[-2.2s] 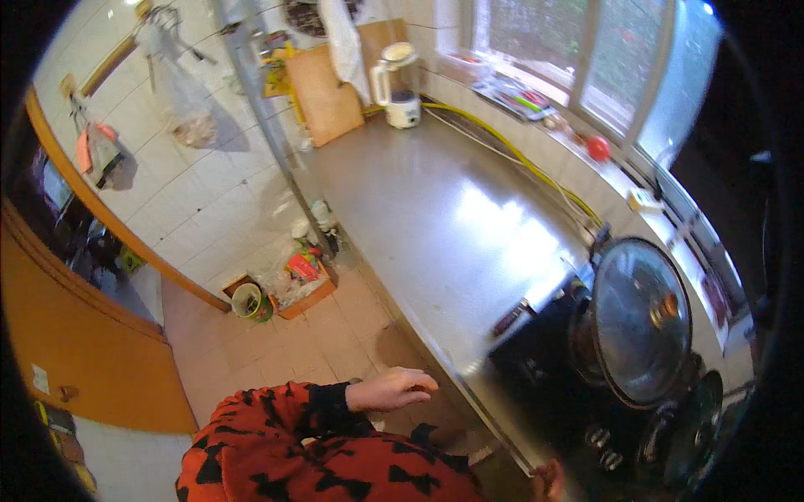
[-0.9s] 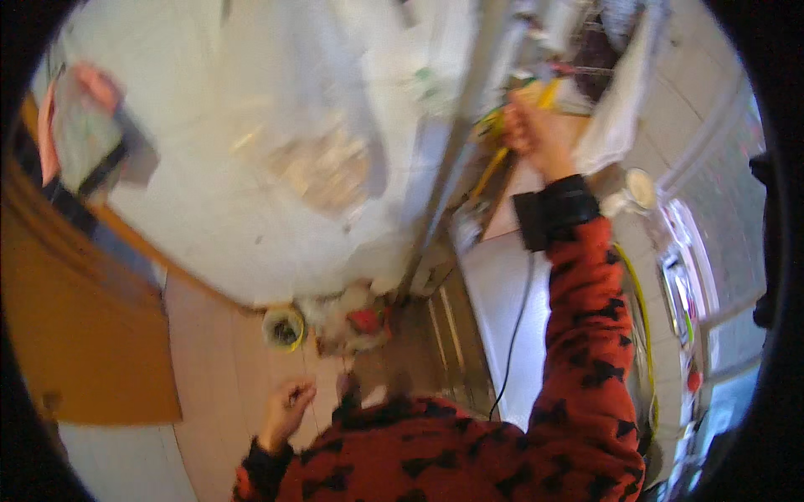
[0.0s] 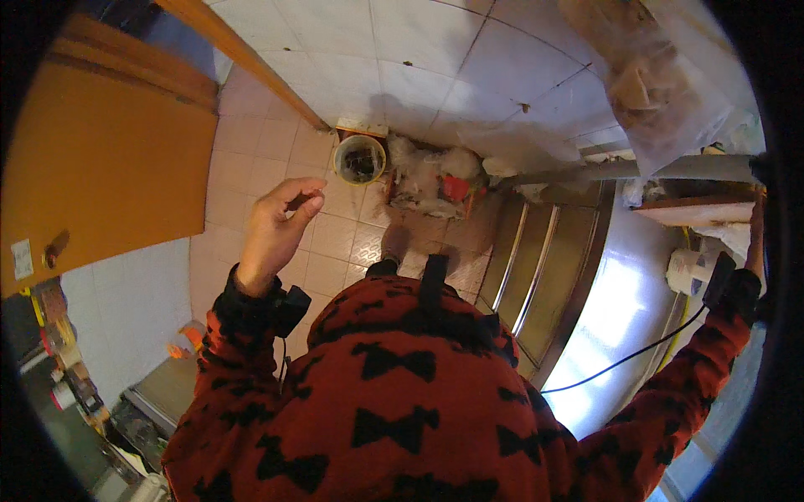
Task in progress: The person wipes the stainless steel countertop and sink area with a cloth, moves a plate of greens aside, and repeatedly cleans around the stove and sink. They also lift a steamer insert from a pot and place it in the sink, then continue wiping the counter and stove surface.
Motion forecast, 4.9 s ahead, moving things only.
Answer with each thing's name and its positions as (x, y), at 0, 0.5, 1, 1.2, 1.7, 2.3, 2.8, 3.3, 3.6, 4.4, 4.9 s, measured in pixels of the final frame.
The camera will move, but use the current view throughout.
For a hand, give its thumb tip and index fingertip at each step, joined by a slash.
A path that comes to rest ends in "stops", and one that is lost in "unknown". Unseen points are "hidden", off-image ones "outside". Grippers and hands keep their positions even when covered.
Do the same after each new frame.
left hand: (320, 201)/(320, 186) (403, 216)/(408, 206) (552, 330)/(551, 318) (561, 358)/(559, 348) (575, 373)/(572, 364) (565, 373)/(564, 364) (557, 406)/(561, 396) (515, 430)/(520, 423) (502, 434)/(510, 429) (469, 475)/(474, 467) (473, 486)/(477, 477)
right hand: (758, 187)/(760, 187) (720, 382)/(714, 386) (618, 453)/(618, 452) (618, 454)/(618, 457) (619, 454)/(621, 460) (622, 453)/(620, 459) (653, 448)/(656, 462) outside unknown

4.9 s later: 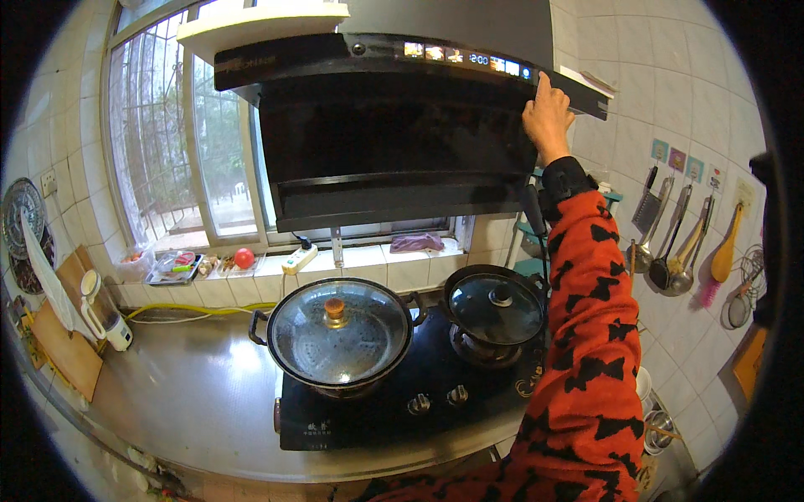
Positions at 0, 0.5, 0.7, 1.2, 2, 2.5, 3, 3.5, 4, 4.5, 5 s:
left hand: outside outside outside outside/(280, 498) outside/(280, 498) outside/(282, 499) outside/(281, 499) outside outside outside outside
right hand: (532, 102)/(543, 74) (530, 101)/(540, 73) (530, 100)/(540, 72) (526, 98)/(534, 70) (535, 92)/(538, 68) (537, 94)/(541, 73) (472, 85)/(462, 53) (450, 76)/(447, 50) (317, 13)/outside (314, 21)/(291, 15) (306, 28)/(298, 25)

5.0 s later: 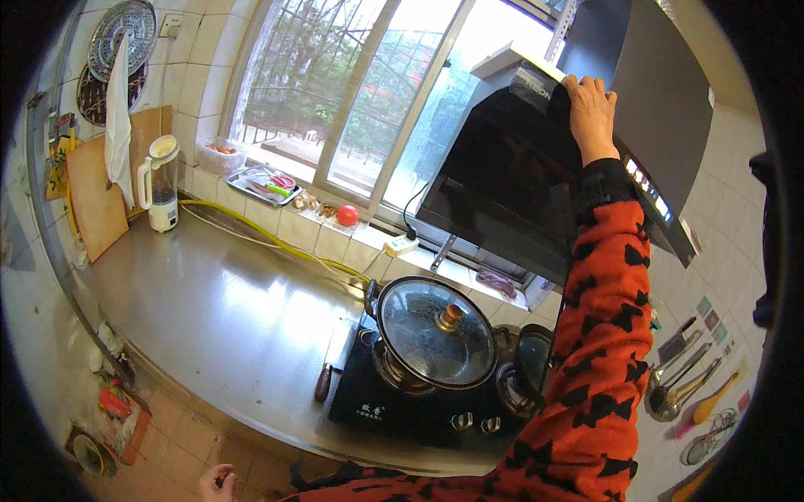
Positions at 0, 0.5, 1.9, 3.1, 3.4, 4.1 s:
glass wok lid with wooden knob: (436, 331) (436, 331) (436, 331) (444, 323) (497, 343) (511, 425)
left hand: (232, 474)/(231, 466) (232, 469)/(235, 463) outside (314, 393)/(319, 381) (385, 352)/(390, 347) (415, 350)/(415, 346)
right hand: (577, 92)/(570, 83) (588, 118)/(583, 94) (494, 360)/(493, 353) (467, 301)/(476, 301) (533, 324)/(540, 326) (543, 421)/(552, 416)

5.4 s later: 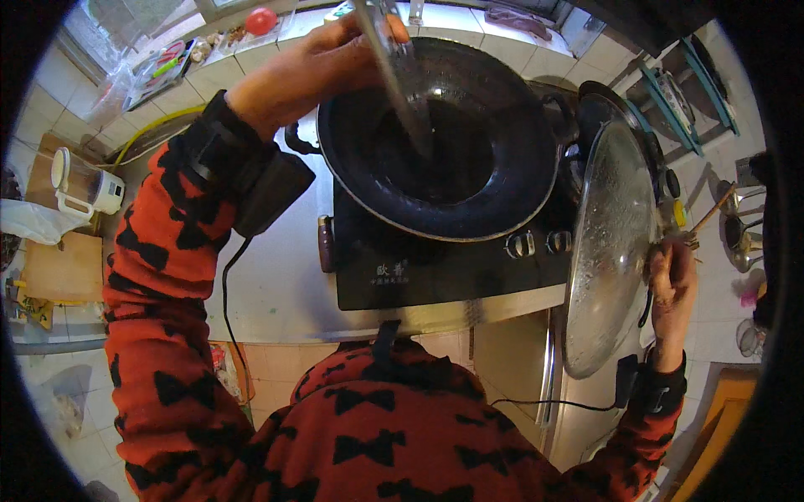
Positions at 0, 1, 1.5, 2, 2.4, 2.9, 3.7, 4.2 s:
glass wok lid with wooden knob: (612, 248) (437, 133) (450, 131) stops
perforated metal steamer insert: (396, 73) (167, 151) (230, 178) (442, 245) (592, 500) outside (665, 467) (667, 454)
left hand: (397, 58)/(410, 40) (166, 152)/(169, 126) (183, 172)/(180, 149) (338, 241)/(344, 195) (578, 490)/(588, 481) outside/(606, 494) (589, 467)/(596, 452) (593, 452)/(597, 442)
right hand: (657, 254)/(661, 243) (461, 94)/(480, 90) (488, 98)/(508, 72) (548, 455)/(576, 454) outside outside (673, 477)/(678, 473) (666, 472)/(678, 463)

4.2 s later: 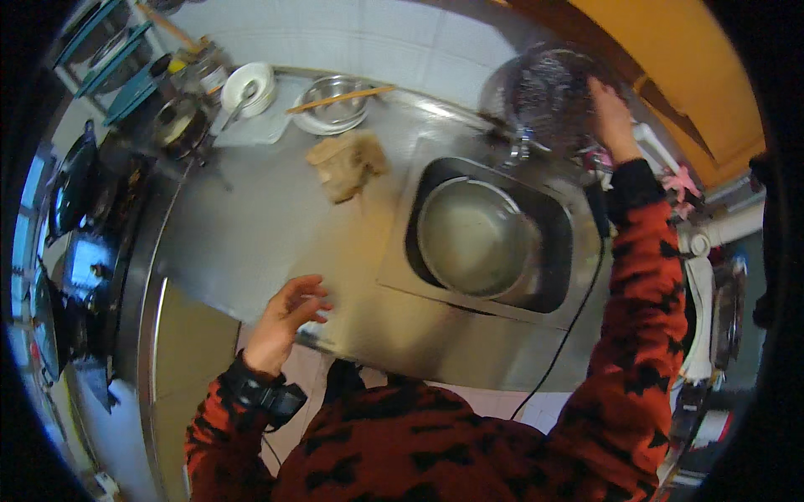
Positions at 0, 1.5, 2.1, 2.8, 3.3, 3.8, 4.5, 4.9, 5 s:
metal stove knob: (94, 306) (94, 306) (94, 306) (106, 289) (99, 298) (98, 292) (98, 294) (94, 304) (94, 304)
left hand: (317, 303)/(321, 281) outside (205, 501)/(191, 487) (197, 492)/(191, 483) (201, 484)/(194, 476) (217, 490)/(209, 482) (220, 492)/(212, 484) (219, 501)/(210, 493) outside/(210, 495)
right hand: (599, 106)/(591, 76) (455, 331)/(426, 300) (149, 358)/(156, 353) (108, 274)/(111, 263) (102, 267)/(104, 267) (100, 258)/(103, 255) (101, 254)/(103, 251) (101, 255)/(99, 253) (108, 259)/(107, 256)

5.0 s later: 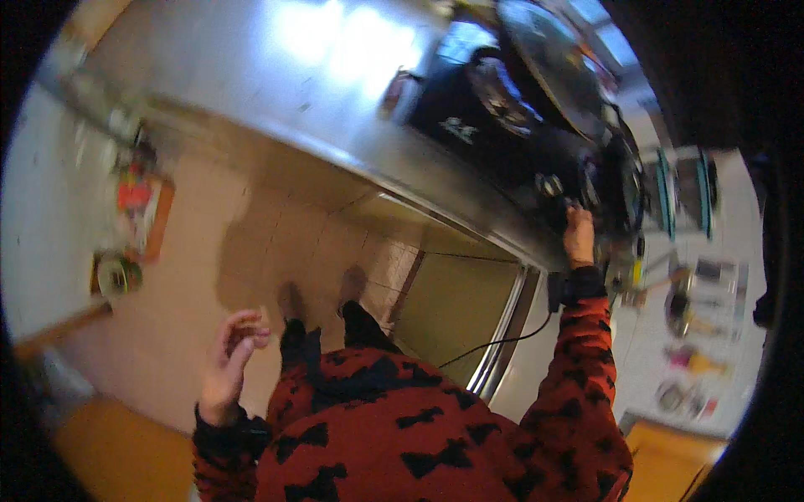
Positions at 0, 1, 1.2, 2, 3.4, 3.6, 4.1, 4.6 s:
tan cleaning cloth: (551, 401) (547, 398) (548, 391) (510, 366) (125, 102) (50, 172) (242, 75) (139, 61)
left hand: (250, 343)/(252, 317) (395, 366)/(403, 347) (405, 386)/(414, 367) (265, 332)/(278, 311) (57, 272)/(60, 254) (43, 297)/(44, 282) (36, 256)/(40, 242) (35, 263)/(38, 252)
right hand: (568, 216)/(568, 208) (539, 403)/(544, 404) (543, 390)/(549, 392) (505, 366)/(503, 364) (139, 110)/(133, 113) (70, 160)/(65, 162) (254, 64)/(270, 58) (142, 92)/(147, 64)

